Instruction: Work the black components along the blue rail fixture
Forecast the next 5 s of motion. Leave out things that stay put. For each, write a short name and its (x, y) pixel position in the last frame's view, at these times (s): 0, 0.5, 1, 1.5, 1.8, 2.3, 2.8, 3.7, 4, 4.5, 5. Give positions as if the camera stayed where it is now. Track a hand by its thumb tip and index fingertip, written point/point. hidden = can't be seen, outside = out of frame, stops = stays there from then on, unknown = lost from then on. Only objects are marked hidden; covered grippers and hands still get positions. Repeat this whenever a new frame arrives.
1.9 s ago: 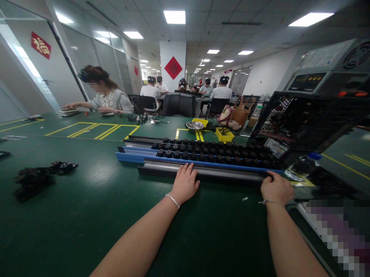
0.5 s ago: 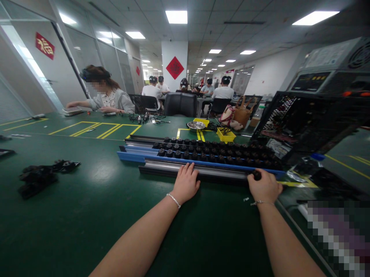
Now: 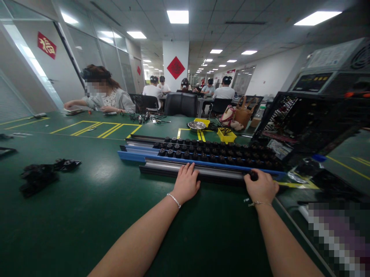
black socket component: (253, 175) (248, 175) (245, 175) (241, 175) (237, 175) (230, 173) (207, 171) (201, 168) (198, 168) (193, 168) (188, 167)
right hand: (249, 175)/(252, 171) (243, 174)/(245, 170) (239, 174)/(242, 169) (236, 173)/(238, 169) (232, 173)/(234, 168) (226, 173)/(227, 165) (213, 180)/(211, 166) (215, 182)/(211, 170) (215, 182)/(211, 171) (213, 181)/(211, 173) (213, 180)/(211, 175)

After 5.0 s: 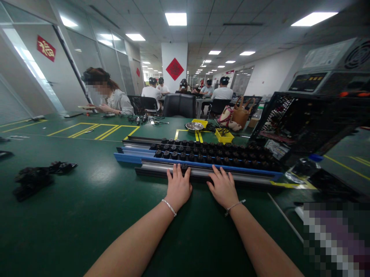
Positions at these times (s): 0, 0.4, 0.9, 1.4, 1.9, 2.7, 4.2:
black socket component: (184, 168) (181, 168) (179, 167) (173, 166) (169, 166) (166, 165) (156, 164)
left hand: (190, 183)/(189, 168) (191, 183)/(187, 167) (193, 178)/(183, 165) (187, 176)/(177, 164) (183, 174)/(173, 164) (177, 172)/(171, 164) (165, 169)/(160, 163)

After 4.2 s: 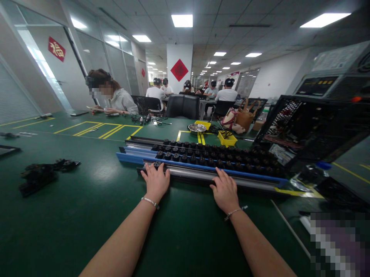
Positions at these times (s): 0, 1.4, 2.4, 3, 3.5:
black socket component: (157, 165) (146, 164) (141, 163) (134, 162) (66, 170)
left hand: (166, 170)/(162, 164) (155, 166)/(151, 162) (148, 164)/(145, 161) (142, 163)/(138, 159) (82, 168)/(75, 169)

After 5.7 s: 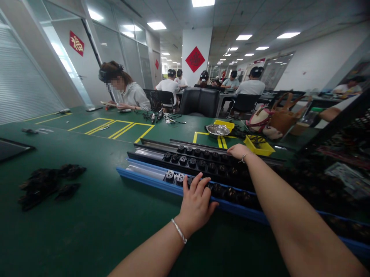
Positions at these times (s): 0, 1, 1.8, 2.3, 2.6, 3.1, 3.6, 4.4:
blue rail fixture: (213, 200) (226, 219) (229, 215) (230, 210) (230, 210) (228, 205) stops
black socket component with white face: (169, 176) (171, 189) (175, 184) (180, 180) (180, 181) (180, 177) (181, 178) (175, 175)
black socket component with white face: (180, 179) (183, 193) (187, 189) (190, 185) (191, 186) (191, 182) stops
left hand: (217, 203)/(212, 195) (229, 223)/(222, 214) (181, 190)/(179, 178) (183, 185)/(181, 176) (184, 185)/(182, 176) (185, 181)/(183, 174) (184, 181)/(183, 173) (179, 179)/(178, 172)

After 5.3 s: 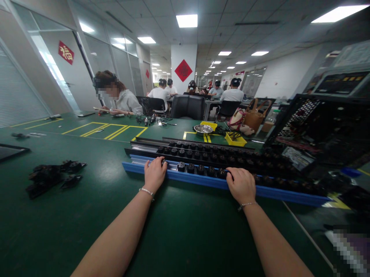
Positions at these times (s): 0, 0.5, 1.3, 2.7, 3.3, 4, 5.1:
black socket component with white face: (162, 162) (158, 162) (154, 161) (149, 160) (145, 161) (144, 160) (132, 158)
left hand: (165, 163)/(165, 158) (162, 162)/(162, 157) (157, 161)/(157, 157) (153, 160)/(153, 156) (149, 159)/(149, 155) (149, 161)/(144, 157) (136, 158)/(132, 157)

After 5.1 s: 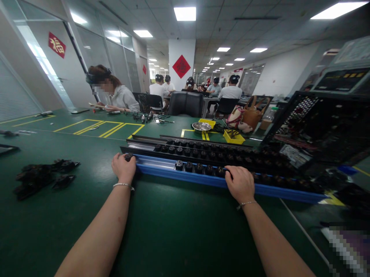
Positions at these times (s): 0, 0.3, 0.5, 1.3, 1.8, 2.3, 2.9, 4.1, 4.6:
black socket component with white face: (128, 157) (124, 157) (124, 156) (122, 157) (109, 154) (71, 166) (75, 171) stops
black socket component with white face: (179, 165) (179, 165) (179, 165) (179, 165) (179, 165) (179, 165) (179, 165) (172, 163) (169, 162)
left hand: (133, 157)/(128, 155) (128, 156)/(126, 154) (128, 156)/(125, 154) (127, 156)/(125, 155) (115, 154)/(110, 153) (68, 166)/(68, 164) (121, 153)/(119, 149) (175, 165)/(174, 158) (171, 164)/(170, 157)

